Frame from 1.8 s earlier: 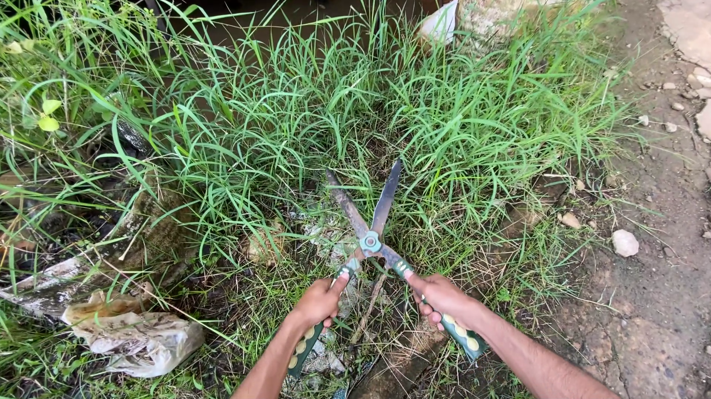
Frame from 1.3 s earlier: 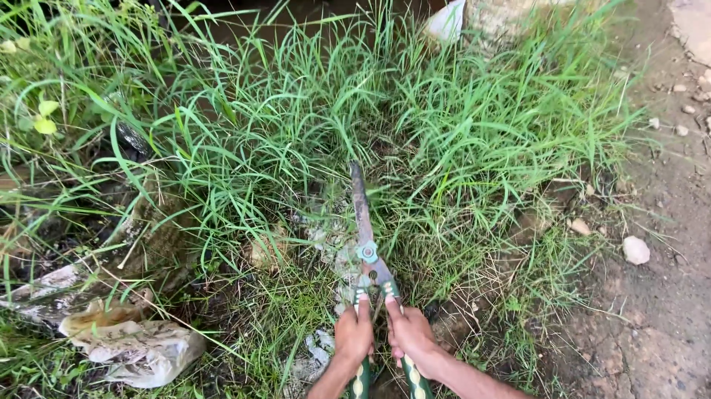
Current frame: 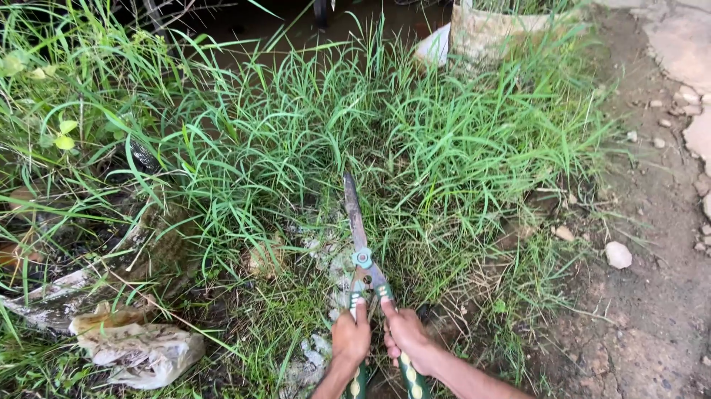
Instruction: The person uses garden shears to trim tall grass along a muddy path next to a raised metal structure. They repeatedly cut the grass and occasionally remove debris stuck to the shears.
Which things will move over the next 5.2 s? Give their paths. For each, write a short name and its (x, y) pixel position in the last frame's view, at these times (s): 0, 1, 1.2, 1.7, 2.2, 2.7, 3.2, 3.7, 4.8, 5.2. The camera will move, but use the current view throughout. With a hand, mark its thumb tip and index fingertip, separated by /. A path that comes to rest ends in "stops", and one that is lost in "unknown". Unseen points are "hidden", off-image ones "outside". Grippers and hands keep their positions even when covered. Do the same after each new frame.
green-handled garden shears: (362, 258) (371, 261) (361, 260) (372, 269) (374, 283) (370, 266) (379, 265) (370, 257) (361, 273) (345, 273)
left hand: (360, 303)/(367, 321) (342, 299)/(341, 312) (360, 305)/(369, 324) (361, 318)/(363, 337) (348, 320)/(344, 326) (368, 311)/(375, 326) (355, 302)/(355, 310) (368, 305)/(371, 315) (354, 334)/(348, 346) (332, 326)/(335, 345)
right hand: (386, 304)/(386, 329) (410, 298)/(418, 322) (384, 303)/(387, 330) (405, 314)/(411, 339) (416, 319)/(429, 341) (392, 309)/(393, 333) (418, 300)/(431, 320) (392, 304)/(393, 329) (403, 323)/(410, 345) (392, 271)/(389, 288)

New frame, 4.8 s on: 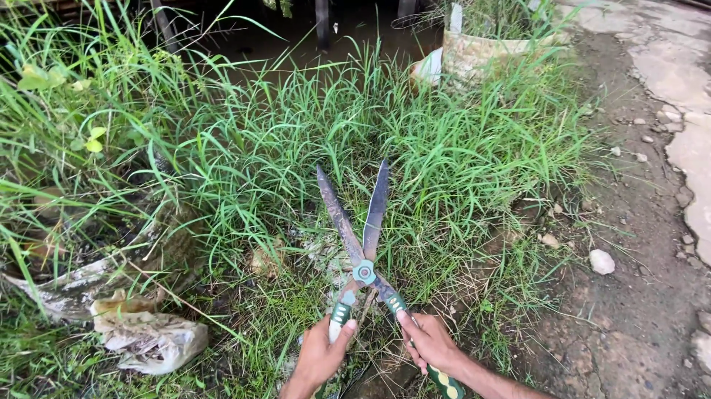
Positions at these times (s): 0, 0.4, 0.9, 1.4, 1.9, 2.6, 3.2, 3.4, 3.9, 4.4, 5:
green-handled garden shears: (363, 272) (348, 271) (347, 236) (371, 245) (385, 248) (395, 255) (395, 263) (393, 264) (399, 274) (383, 238) (365, 259)
left hand: (355, 326)/(349, 339) (334, 319)/(336, 338) (331, 286)/(334, 305) (354, 297)/(359, 313) (370, 300)/(372, 322) (377, 305)/(381, 321) (374, 313)/(379, 325) (371, 314)/(374, 326) (376, 320)/(378, 331) (371, 291)/(378, 303) (359, 312)/(370, 320)
right hand: (400, 319)/(407, 340) (392, 269)/(388, 285) (397, 177)/(388, 190) (403, 196)/(398, 187) (421, 194)/(418, 192) (416, 186)/(415, 180) (446, 171)/(443, 170) (457, 158)/(448, 150) (448, 156)/(444, 152) (448, 184)/(450, 207) (384, 292)/(373, 316)

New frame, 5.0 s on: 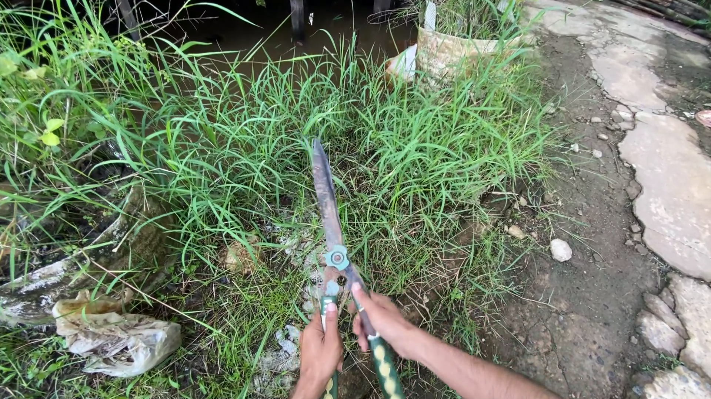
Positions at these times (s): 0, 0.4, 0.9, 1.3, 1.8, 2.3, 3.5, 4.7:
green-handled garden shears: (337, 257) (365, 269) (372, 256) (341, 243) (350, 288) (396, 315) (351, 251) (334, 279)
left hand: (333, 310)/(343, 317) (345, 316)/(345, 333) (354, 297)/(351, 302) (339, 293)/(350, 306) (326, 334)/(329, 345) (383, 364)/(388, 375) (329, 292)/(330, 294) (304, 321)/(302, 338)
right hand: (356, 289)/(346, 312) (398, 305)/(393, 315) (408, 300)/(408, 318) (368, 294)/(364, 308) (401, 329)/(401, 346) (446, 349)/(462, 376) (381, 288)/(385, 310) (381, 321)/(385, 341)

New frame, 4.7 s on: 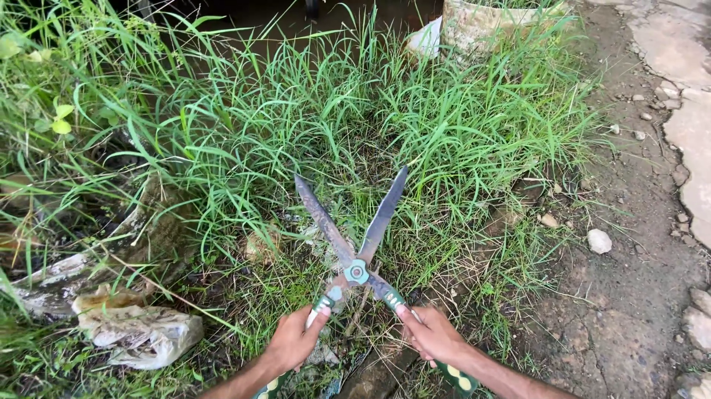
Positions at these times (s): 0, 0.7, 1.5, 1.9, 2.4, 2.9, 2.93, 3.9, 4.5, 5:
green-handled garden shears: (355, 272) (335, 254) (355, 259) (352, 238) (368, 249) (358, 248) (358, 250) (369, 250) (358, 232) (371, 245)
left hand: (326, 315)/(322, 330) (338, 304)/(350, 324) (336, 306)/(333, 315) (343, 285)/(352, 308) (341, 283)/(339, 291) (352, 289)/(357, 302) (352, 289)/(354, 299) (341, 280)/(340, 291) (354, 275)/(360, 285) (340, 276)/(337, 288)
right hand: (404, 315)/(408, 336) (366, 302)/(364, 325) (389, 305)/(389, 329) (379, 287)/(380, 312) (409, 286)/(413, 304) (381, 292)/(379, 314) (381, 293)/(379, 314) (406, 284)/(412, 304) (380, 276)/(379, 294) (412, 278)/(418, 294)

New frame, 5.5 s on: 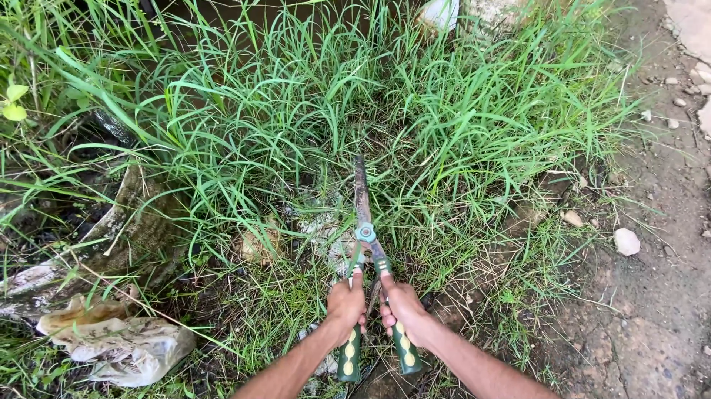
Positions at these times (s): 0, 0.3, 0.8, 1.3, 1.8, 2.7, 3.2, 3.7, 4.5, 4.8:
green-handled garden shears: (364, 232) (370, 228) (373, 237) (362, 218) (353, 191) (374, 290) (374, 267) (376, 268) (370, 271) (358, 271)
left hand: (359, 276)/(364, 288) (361, 273)/(365, 291) (340, 274)/(337, 278) (355, 265)/(359, 280) (349, 255)/(355, 268) (347, 335)/(343, 341) (363, 310)/(374, 336) (357, 312)/(356, 331) (349, 307)/(346, 333) (352, 317)/(358, 334)
right hand: (385, 279)/(382, 301) (395, 275)/(393, 297) (416, 274)/(422, 294) (381, 268)/(375, 285) (377, 257)/(373, 279) (419, 331)/(427, 353) (396, 315)/(390, 337) (405, 313)/(409, 338) (401, 311)/(401, 335) (382, 317)/(380, 342)

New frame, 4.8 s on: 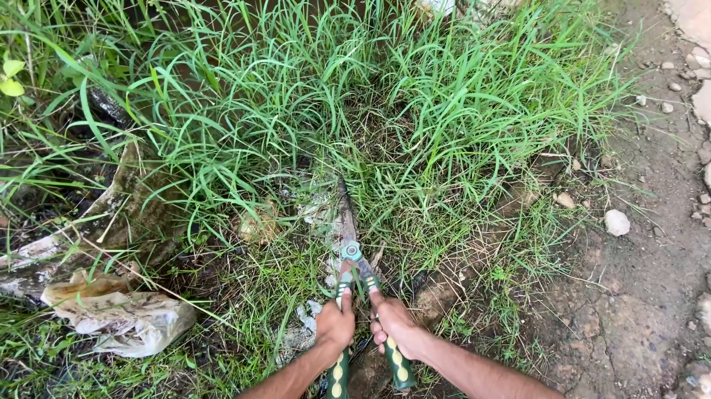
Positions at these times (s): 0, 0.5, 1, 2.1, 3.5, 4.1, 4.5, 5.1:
green-handled garden shears: (351, 250) (370, 260) (365, 247) (367, 251) (354, 211) (413, 93) (435, 158) (449, 173)
left hand: (346, 295)/(352, 311) (338, 293)/(330, 307) (349, 288)/(352, 304) (336, 283)/(330, 286) (350, 266)/(354, 282) (406, 181)/(393, 205) (419, 239)/(410, 256) (424, 250)/(418, 266)
right hand: (374, 294)/(372, 318) (409, 299)/(415, 323) (388, 285)/(387, 310) (403, 284)/(412, 308) (375, 267)/(372, 290) (460, 146)/(419, 186) (565, 114)/(511, 135) (543, 62)/(528, 51)

